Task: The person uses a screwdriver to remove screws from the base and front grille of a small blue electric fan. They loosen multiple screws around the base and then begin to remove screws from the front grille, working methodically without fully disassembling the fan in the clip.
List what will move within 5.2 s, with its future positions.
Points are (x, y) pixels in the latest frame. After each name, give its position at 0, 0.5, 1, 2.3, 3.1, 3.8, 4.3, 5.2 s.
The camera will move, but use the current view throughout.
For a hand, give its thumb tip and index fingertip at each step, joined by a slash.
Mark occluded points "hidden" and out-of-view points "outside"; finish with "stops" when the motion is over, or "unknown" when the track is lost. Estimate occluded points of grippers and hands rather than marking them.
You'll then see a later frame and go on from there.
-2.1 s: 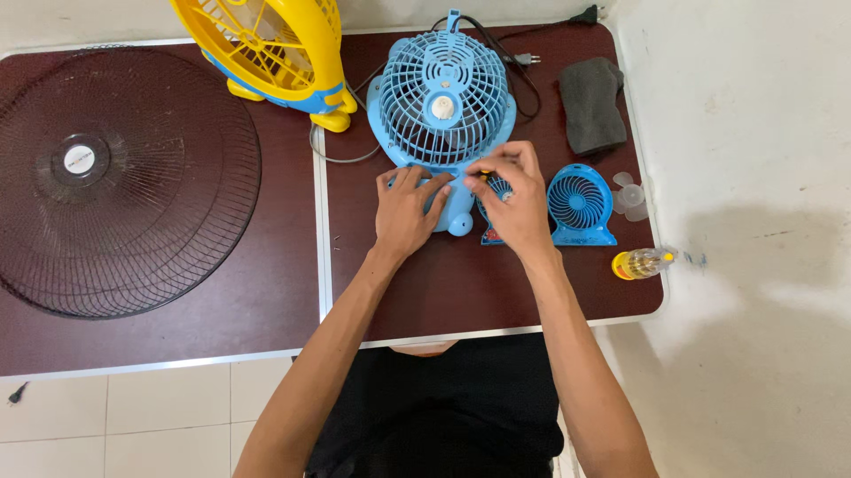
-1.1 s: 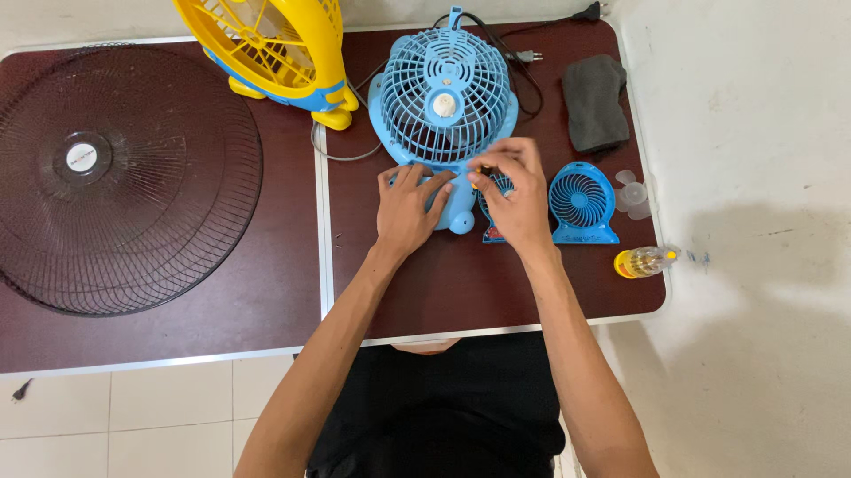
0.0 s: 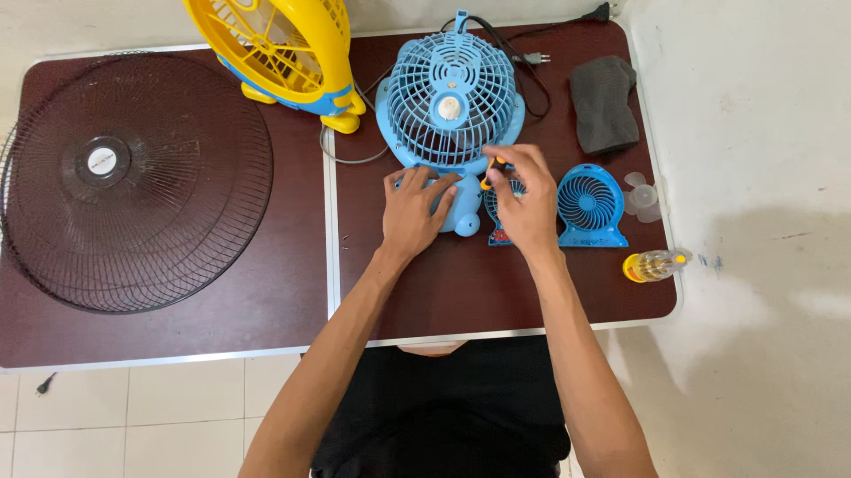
right hand: (487, 170)/(486, 151) (488, 169)/(483, 155) (488, 171)/(485, 159) (472, 178)/(480, 165) (493, 172)/(492, 157) (466, 186)/(466, 171) (498, 176)/(497, 167) (491, 180)/(479, 154)

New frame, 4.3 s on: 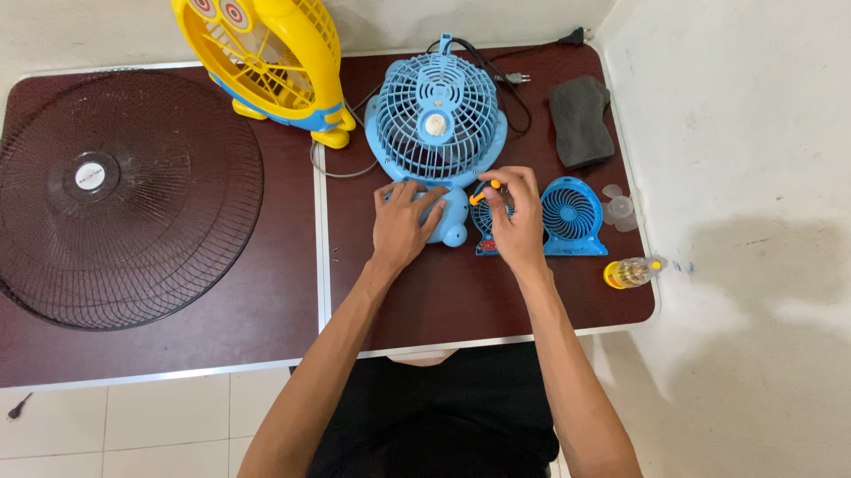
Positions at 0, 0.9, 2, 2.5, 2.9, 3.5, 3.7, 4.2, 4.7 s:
small black and yellow screwdriver: (484, 193) (474, 192) (474, 192) (475, 180) (383, 188) (379, 193) (382, 194) (394, 191) (382, 190)
left hand: (442, 205)/(444, 189) (443, 205)/(444, 189) (444, 207)/(444, 192) (361, 197)/(362, 174) (323, 206)/(322, 188) (357, 199)/(355, 176) (381, 197)/(379, 173) (397, 195)/(392, 178) (399, 194)/(392, 176)
right hand: (483, 187)/(482, 178) (476, 191)/(465, 165) (474, 188)/(470, 170) (477, 176)/(476, 154) (379, 188)/(374, 169) (384, 185)/(382, 176) (385, 185)/(389, 176) (435, 200)/(427, 195) (433, 200)/(425, 198)

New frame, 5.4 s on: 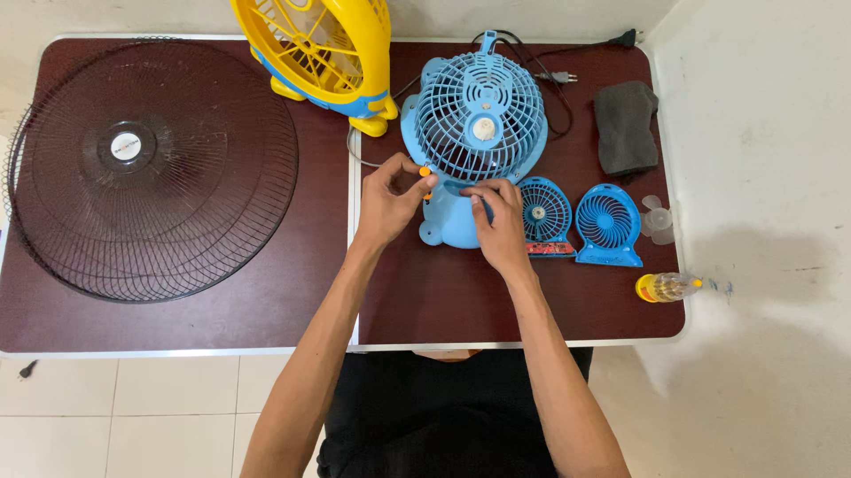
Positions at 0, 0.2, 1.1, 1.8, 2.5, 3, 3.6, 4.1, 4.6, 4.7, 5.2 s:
left hand: (435, 178)/(423, 180) (443, 177)/(420, 174) (440, 190)/(428, 159) (438, 178)/(414, 180) (441, 182)/(447, 178) (449, 184)/(440, 159) (440, 173)/(413, 170) (423, 173)/(428, 168) (425, 171)/(436, 169) (433, 176)/(424, 174) (429, 179)/(430, 168)

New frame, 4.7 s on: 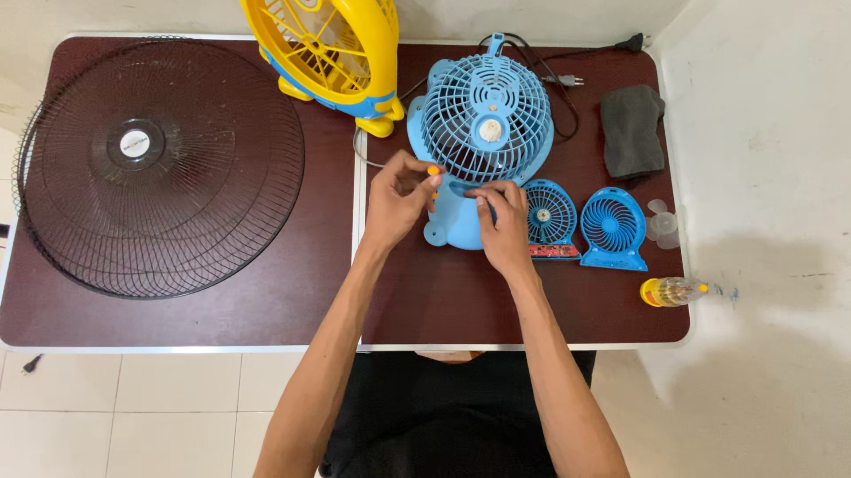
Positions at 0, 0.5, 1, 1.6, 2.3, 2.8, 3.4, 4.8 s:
left hand: (439, 176)/(431, 174) (435, 179)/(437, 168) (435, 178)/(434, 167) (439, 182)/(425, 175) (431, 186)/(433, 165) (440, 184)/(424, 164) (433, 183)/(406, 178) (440, 186)/(433, 159)

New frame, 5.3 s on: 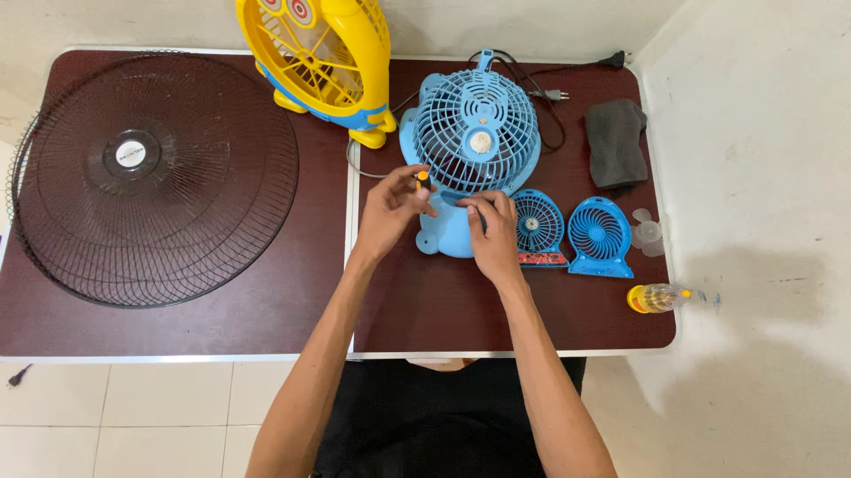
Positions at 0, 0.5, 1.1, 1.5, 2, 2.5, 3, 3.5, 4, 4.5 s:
small black and yellow screwdriver: (424, 187) (417, 192) (420, 196) (414, 198) (409, 197) (394, 191) (449, 202) (515, 218) (542, 226) (535, 220)
left hand: (426, 193)/(427, 172) (415, 191)/(421, 179) (417, 195)/(425, 182) (429, 195)/(410, 186) (420, 193)/(404, 188) (396, 184)/(391, 178) (454, 201)/(456, 185) (524, 222)/(523, 202) (484, 222)/(484, 197) (478, 265)/(476, 217)
right hand: (469, 208)/(460, 205) (469, 208)/(460, 207) (469, 208)/(459, 206) (469, 208)/(459, 205) (470, 208)/(458, 206) (471, 209)/(461, 207) (506, 241)/(507, 218) (512, 237)/(527, 215) (530, 239)/(538, 231) (523, 236)/(528, 225)

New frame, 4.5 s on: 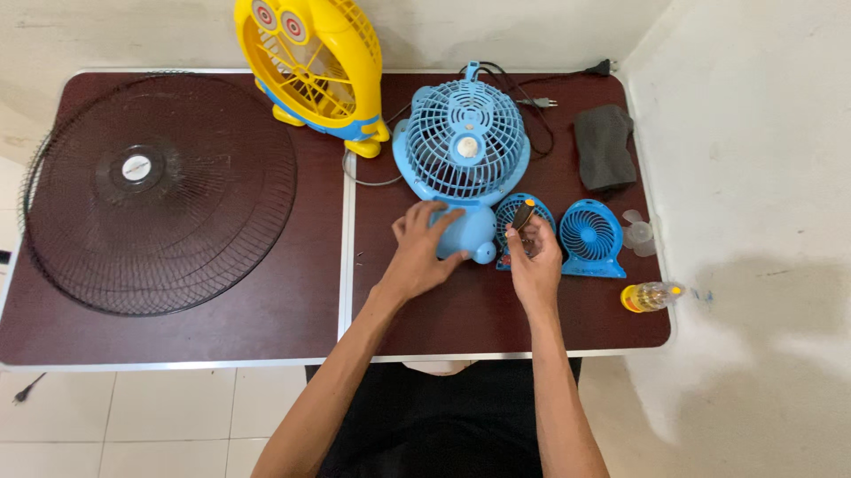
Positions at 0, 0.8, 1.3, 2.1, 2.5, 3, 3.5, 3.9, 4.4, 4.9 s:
light blue bear-shaped electric fan: (460, 161) (437, 167) (432, 166) (433, 165) (433, 164) (432, 163) (429, 175) stops
small black and yellow screwdriver: (521, 216) (486, 223) (455, 221) (457, 224) (459, 220) (477, 209) (480, 199) (477, 197) (475, 198) (469, 197)
left hand: (466, 261)/(462, 214) (416, 274)/(431, 217) (430, 245)/(428, 220) (430, 244)/(428, 219) (430, 244)/(429, 218) (441, 240)/(428, 218) (432, 218)/(420, 181) (437, 203)/(429, 159) stops
right hand: (510, 232)/(514, 222) (480, 233)/(491, 214) (452, 233)/(454, 200) (442, 234)/(447, 204) (460, 226)/(453, 193) (475, 213)/(478, 189) (478, 203)/(482, 182) (472, 202)/(475, 179) (465, 203)/(471, 177) (459, 194)/(462, 181)

